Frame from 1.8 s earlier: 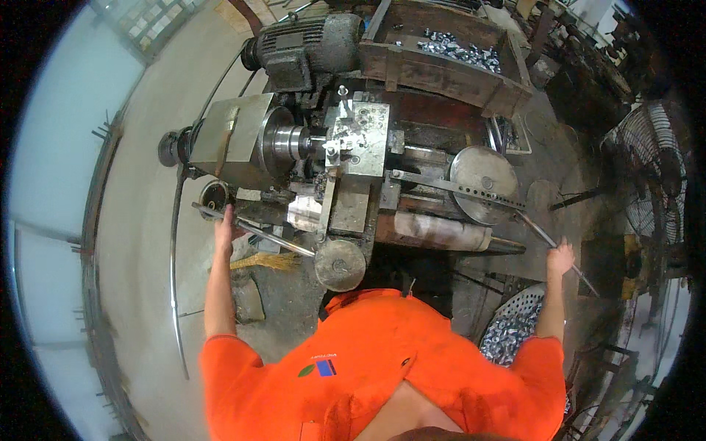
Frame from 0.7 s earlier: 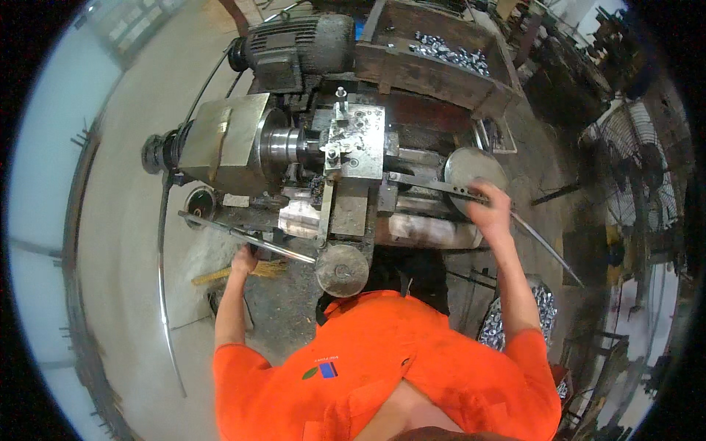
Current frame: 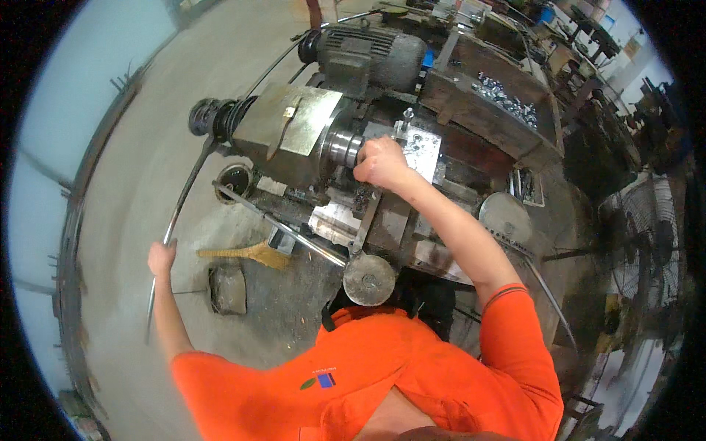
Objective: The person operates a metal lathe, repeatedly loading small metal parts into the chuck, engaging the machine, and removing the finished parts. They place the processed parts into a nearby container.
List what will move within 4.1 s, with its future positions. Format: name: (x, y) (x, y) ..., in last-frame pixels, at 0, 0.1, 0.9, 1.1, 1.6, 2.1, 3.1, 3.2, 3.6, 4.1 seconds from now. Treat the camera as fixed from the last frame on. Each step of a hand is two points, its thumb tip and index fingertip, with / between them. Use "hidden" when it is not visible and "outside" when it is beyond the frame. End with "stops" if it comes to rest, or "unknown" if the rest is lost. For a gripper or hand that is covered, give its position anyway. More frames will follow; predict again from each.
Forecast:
long curved steel chuck lever: (183, 198) (184, 189) (212, 179) (222, 159) (217, 183) (213, 209) stops
small shiny metal part: (365, 154) (363, 153) (399, 136) (485, 94) hidden hidden hidden hidden hidden hidden
small shiny metal part: hidden hidden hidden hidden hidden (524, 339) (460, 246) (452, 238) (424, 255) (373, 160)
left hand: (174, 242)/(165, 247) (173, 233)/(164, 241) (209, 263)/(200, 260) (237, 220)/(229, 208) (306, 213)/(303, 203) (305, 205)/(297, 198) (445, 240)/(442, 247) (449, 244)/(447, 255) (420, 265)/(406, 258) (266, 208)/(262, 186)
right hand: (366, 172)/(368, 167) (366, 170)/(371, 164) (409, 150)/(415, 145) (488, 118)/(489, 95) (557, 300)/(560, 293) (512, 344)/(519, 342) (452, 280)/(452, 257) (442, 274)/(443, 253) (430, 288)/(427, 272) (387, 186)/(384, 179)

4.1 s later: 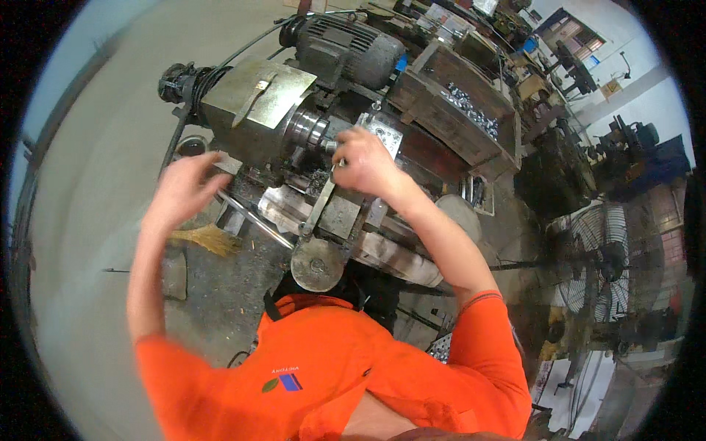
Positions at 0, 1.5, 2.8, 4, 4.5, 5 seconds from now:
cross-slide lever with round hub: (252, 218) (252, 218) (223, 206) stops
carriage feed lever with large disc: (503, 303) (503, 303) (439, 305) (498, 301) stops
lathe carriage with steel tool block: (381, 137) (381, 137) (368, 152) (374, 152) stops
small shiny metal part: (334, 146) (327, 139) (327, 139) (327, 139) (327, 139) (322, 137)
left hand: (222, 178)/(221, 156) (213, 222)/(207, 214) (202, 171)/(202, 175) (232, 219)/(224, 220) (220, 229)/(213, 222) (124, 208)/(116, 205)
right hand: (344, 172)/(342, 165) (434, 210)/(433, 204) (429, 339)/(427, 338) (428, 311)/(434, 302) (449, 257)/(452, 244) (321, 155)/(325, 147)

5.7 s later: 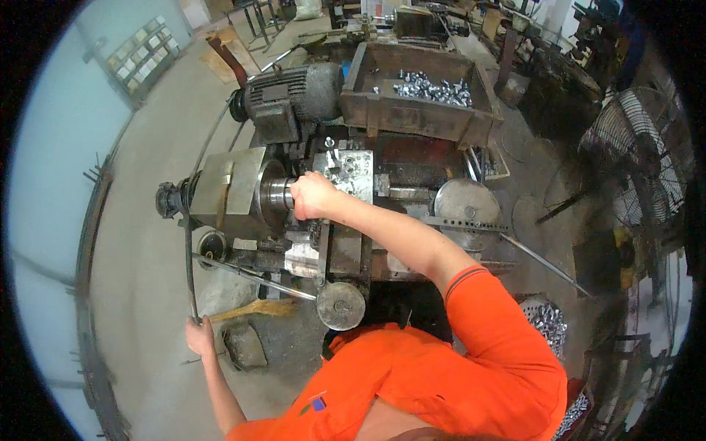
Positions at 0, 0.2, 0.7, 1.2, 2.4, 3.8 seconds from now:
long curved steel chuck lever: (189, 254) (189, 256) (196, 272) (196, 272) (196, 272) (176, 282)
small shiny metal part: (296, 194) (323, 175) hidden hidden hidden hidden
small shiny metal part: hidden hidden hidden (544, 311) (377, 262) (302, 190)
left hand: (205, 317)/(197, 322) (208, 321)/(201, 324) (213, 302)/(196, 290) (281, 263)/(275, 256) (363, 253)/(378, 266) (177, 337)/(174, 338)
right hand: (303, 211)/(303, 201) (326, 186)/(330, 179) (437, 192)/(430, 170) (540, 318)/(545, 319) (399, 294)/(375, 277) (303, 196)/(314, 193)

